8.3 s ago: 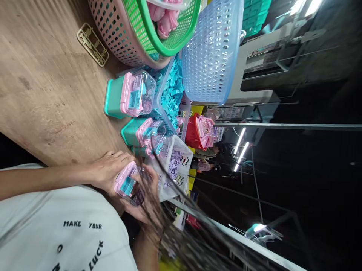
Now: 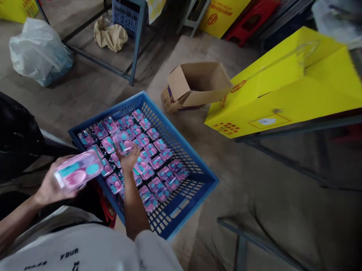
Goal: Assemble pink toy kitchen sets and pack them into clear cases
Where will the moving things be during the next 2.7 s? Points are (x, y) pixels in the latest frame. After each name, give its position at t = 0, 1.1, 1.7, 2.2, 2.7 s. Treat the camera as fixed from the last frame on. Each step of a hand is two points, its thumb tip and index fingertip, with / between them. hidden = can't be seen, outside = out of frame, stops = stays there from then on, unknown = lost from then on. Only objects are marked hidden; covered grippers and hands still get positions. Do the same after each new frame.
toy kitchen set with clear cover: hidden hidden (103, 142) (105, 124) hidden
toy kitchen set with clear cover: (123, 143) (116, 148) (127, 140) (123, 120) (123, 118)
right hand: (115, 148)/(131, 143) (124, 149)/(107, 141) (131, 143)/(128, 129) (121, 123)/(130, 118) (119, 123)/(129, 119)

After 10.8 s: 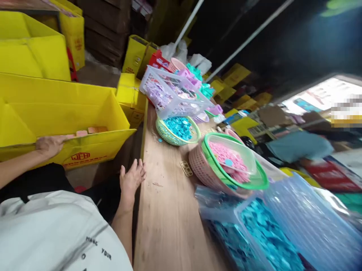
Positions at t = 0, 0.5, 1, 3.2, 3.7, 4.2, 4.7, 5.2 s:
large open yellow carton: (62, 124) (105, 140) (132, 150) stops
pink and teal toy kitchen base: hidden hidden hidden hidden hidden (100, 122) (120, 147) (186, 228)
pink and teal toy kitchen base: hidden hidden hidden hidden hidden (104, 134) (214, 197) (219, 248)
right hand: (123, 165)/(134, 158) (97, 138)/(101, 134) (105, 136)/(102, 131) (107, 135)/(106, 133) (108, 139)/(106, 138) (106, 130)/(100, 127) (203, 202)/(228, 172) (241, 230)/(258, 233)

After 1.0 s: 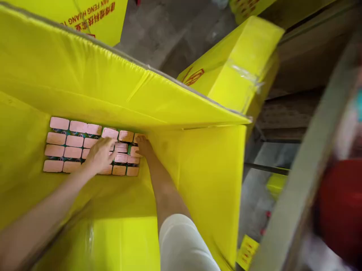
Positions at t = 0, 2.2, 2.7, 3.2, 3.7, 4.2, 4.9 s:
pink and teal toy kitchen base: hidden hidden hidden (138, 134) (159, 264) outside outside
pink and teal toy kitchen base: hidden hidden hidden (137, 162) hidden outside outside
left hand: (114, 151)/(115, 146) (140, 136)/(137, 133) (143, 139)/(143, 134) (136, 144)/(139, 128) unknown
right hand: (136, 151)/(134, 139) (140, 154)/(140, 147) (138, 149)/(136, 142) (143, 171)/(135, 153) unknown

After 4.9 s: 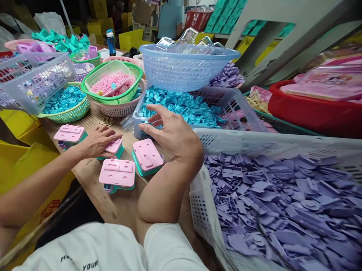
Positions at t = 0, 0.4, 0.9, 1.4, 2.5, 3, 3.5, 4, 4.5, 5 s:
pink and teal toy kitchen base: (112, 147) (115, 145) (113, 143) (106, 141) stops
pink and teal toy kitchen base: (118, 175) (118, 175) (118, 175) (120, 173) (124, 161) stops
pink and teal toy kitchen base: (148, 157) (148, 157) (144, 155) (149, 173) (154, 187) stops
handful of small blue plastic parts: hidden hidden hidden hidden hidden (159, 90) (151, 107) (138, 133) (124, 206) (118, 202)
small blue plastic part: hidden hidden hidden hidden hidden (211, 99) (201, 110) (179, 135) (134, 224) (144, 188)
left hand: (117, 157)/(123, 136) (118, 157)/(122, 135) (118, 152)/(124, 133) (123, 181)/(143, 164) (162, 113)/(157, 110) (172, 81)/(167, 88) unknown
right hand: (139, 126)/(142, 109) (143, 128)/(148, 111) (136, 162)/(150, 149) (142, 192)/(153, 158) (179, 115)/(184, 115) (214, 86)/(203, 94) (196, 116)/(198, 115) (178, 134)/(178, 135) (143, 211)/(145, 210) (149, 184)/(163, 176)

